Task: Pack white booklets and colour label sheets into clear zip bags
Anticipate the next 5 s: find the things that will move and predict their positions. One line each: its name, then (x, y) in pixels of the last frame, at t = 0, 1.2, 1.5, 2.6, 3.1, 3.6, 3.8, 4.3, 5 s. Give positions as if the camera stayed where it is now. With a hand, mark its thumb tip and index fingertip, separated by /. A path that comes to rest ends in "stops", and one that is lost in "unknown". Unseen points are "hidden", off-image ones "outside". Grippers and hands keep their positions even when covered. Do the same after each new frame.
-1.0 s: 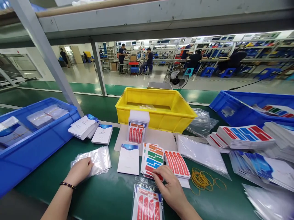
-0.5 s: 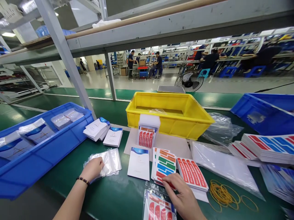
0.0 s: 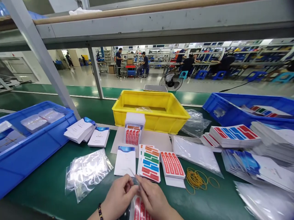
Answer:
clear zip bag: (129, 205) (133, 205) (133, 206) (120, 208) (123, 201) hidden hidden hidden hidden
white booklet with blue top: (125, 161) (125, 161) (125, 161) (124, 160) (124, 160) (136, 195) (154, 202) (155, 194) (137, 187)
multicolour label sheet: (151, 163) (151, 163) (151, 163) (151, 163) (151, 163) (151, 163) (152, 162) (152, 161) (153, 175)
left hand: (137, 186)/(134, 192) (132, 177)/(130, 189) (131, 196)/(136, 198) (115, 178)/(121, 190) (110, 169)/(124, 183) (130, 200)/(139, 200) (148, 207)/(157, 205) (149, 197)/(155, 199) (141, 165)/(150, 177)
right hand: (140, 189)/(133, 177) (145, 191)/(136, 189) (145, 196)/(134, 195) (126, 175)/(126, 172) (127, 175)/(127, 179) (157, 153)/(156, 149) (156, 153)/(156, 150) (159, 150)/(158, 152) (163, 155)/(163, 160)

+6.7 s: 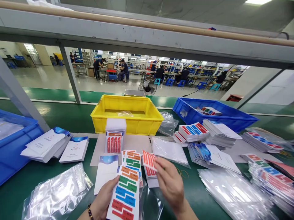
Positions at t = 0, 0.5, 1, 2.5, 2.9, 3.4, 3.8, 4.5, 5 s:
clear zip bag: hidden hidden (130, 216) (131, 215) (131, 217) outside outside stops
multicolour label sheet: (125, 195) (126, 169) (142, 156) (133, 201) (132, 203) hidden hidden hidden hidden
red label sheet: (150, 161) (123, 192) (135, 173) (130, 219) outside outside outside stops
clear zip bag: hidden hidden hidden hidden hidden (58, 199) (61, 192) outside (125, 218)
left hand: (124, 175)/(130, 182) (125, 182)/(130, 181) (129, 189)/(127, 193) (129, 189)/(124, 195) (131, 192)/(126, 197) (109, 202)/(110, 194) (71, 201)/(68, 211) (120, 195)/(118, 214) (126, 203)/(119, 219)
right hand: (159, 171)/(151, 163) (124, 214)/(123, 204) (145, 167)/(142, 163) (135, 194)/(130, 187) (136, 193)/(136, 197) (132, 190)/(131, 190) (130, 187)/(128, 194) (124, 209)/(116, 193) (130, 194)/(133, 205)

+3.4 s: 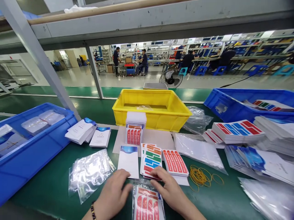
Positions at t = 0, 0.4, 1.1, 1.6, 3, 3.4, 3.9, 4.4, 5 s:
clear zip bag: (147, 204) (149, 211) (149, 211) (149, 211) (149, 211) (149, 211) hidden hidden hidden
clear zip bag: (92, 171) (93, 167) (133, 202) (147, 200) (117, 210) hidden hidden hidden hidden
white booklet with blue top: (128, 161) (128, 161) (128, 161) (128, 161) (126, 158) (123, 190) (161, 199) (139, 189) hidden
multicolour label sheet: (153, 160) (153, 160) (153, 160) (153, 160) (153, 160) (152, 163) (152, 161) (156, 183) (149, 185)
left hand: (131, 184)/(132, 178) (100, 175)/(98, 182) (141, 181)/(139, 195) (146, 189)/(140, 200) (113, 182)/(120, 195) (118, 187)/(125, 190) (156, 195)/(164, 203) (146, 163)/(155, 175) (151, 171)/(152, 177)
right hand: (153, 179)/(151, 179) (151, 176)/(148, 181) (144, 194)/(136, 178) (151, 182)/(153, 193) (124, 173)/(125, 175) (151, 154)/(149, 153) (152, 149)/(151, 147) (156, 156)/(156, 153) (167, 167)/(172, 164)

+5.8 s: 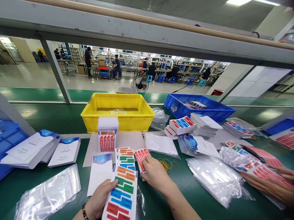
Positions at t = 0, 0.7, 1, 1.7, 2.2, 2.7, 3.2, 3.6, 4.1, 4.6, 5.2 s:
multicolour label sheet: (121, 195) (121, 194) (120, 192) (120, 163) (134, 154) (136, 153) (132, 158) (135, 155) (124, 197) (125, 195) (123, 203)
red label sheet: (142, 159) (143, 159) (143, 158) (120, 182) (127, 172) (130, 169) (129, 175) (131, 172) (123, 208) (127, 207) (128, 211)
left hand: (122, 179)/(124, 185) (123, 178)/(124, 184) (122, 176)/(122, 180) (118, 171)/(125, 173) (123, 184)/(124, 186) (123, 188)/(123, 195) (125, 189)/(123, 197) (124, 189)/(123, 196) (122, 182)/(121, 188) (124, 184)/(118, 188) (126, 190)/(121, 197)
right hand: (143, 172)/(144, 167) (148, 169)/(145, 169) (151, 165)/(144, 166) (119, 202)/(117, 201) (137, 163)/(136, 161) (138, 161)/(139, 159) (136, 165)/(137, 163) (138, 163)/(139, 160) (128, 192)/(128, 193) (130, 188)/(125, 181) (126, 192)/(124, 196)

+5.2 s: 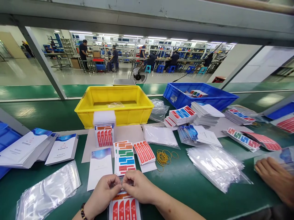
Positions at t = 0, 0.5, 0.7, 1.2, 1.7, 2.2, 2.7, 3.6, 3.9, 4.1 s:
clear zip bag: (124, 206) (122, 204) (122, 206) outside stops
red label sheet: (124, 210) (118, 219) outside outside outside outside stops
clear zip bag: (51, 193) (51, 193) (51, 193) (39, 202) outside outside outside outside hidden hidden
white booklet with blue top: (100, 167) (100, 167) (100, 167) (100, 167) (100, 167) (100, 167) (100, 167) (95, 175) (84, 209) (88, 208)
left hand: (125, 184)/(120, 191) (79, 183)/(80, 175) (57, 185)/(58, 185) (53, 195)/(48, 211) (94, 193)/(96, 209) (101, 199)/(96, 216) (87, 198)/(92, 201) (72, 201)/(88, 206) (78, 207)/(89, 202) (83, 206)/(96, 197)
right hand: (125, 186)/(124, 189) outside/(108, 199) outside/(104, 207) (110, 214)/(104, 205) (103, 203)/(92, 195) (107, 192)/(108, 201) (103, 201)/(99, 208) (95, 195)/(92, 196) (126, 154)/(123, 150) (131, 148)/(129, 145)

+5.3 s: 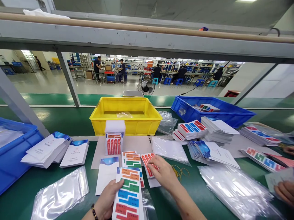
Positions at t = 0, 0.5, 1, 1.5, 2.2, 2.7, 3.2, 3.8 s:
multicolour label sheet: (127, 196) (126, 193) (125, 193) (120, 209) (126, 169) (127, 173) (149, 154) (129, 175)
red label sheet: (149, 164) (151, 164) (150, 163) (122, 183) (126, 192) (127, 196) (138, 167) (130, 199)
left hand: (128, 178)/(130, 182) (126, 177)/(129, 181) (125, 176)/(127, 179) (116, 169)/(125, 177) (127, 185)/(131, 185) (131, 192)/(134, 188) (127, 200)/(130, 205) (130, 190)/(130, 197)
right hand: (148, 167)/(147, 168) (154, 175)/(151, 172) (160, 171)/(151, 168) (128, 198)/(123, 194) (135, 178)/(137, 183) (136, 178)/(139, 175) (149, 161)/(149, 159) (134, 178)/(133, 175)

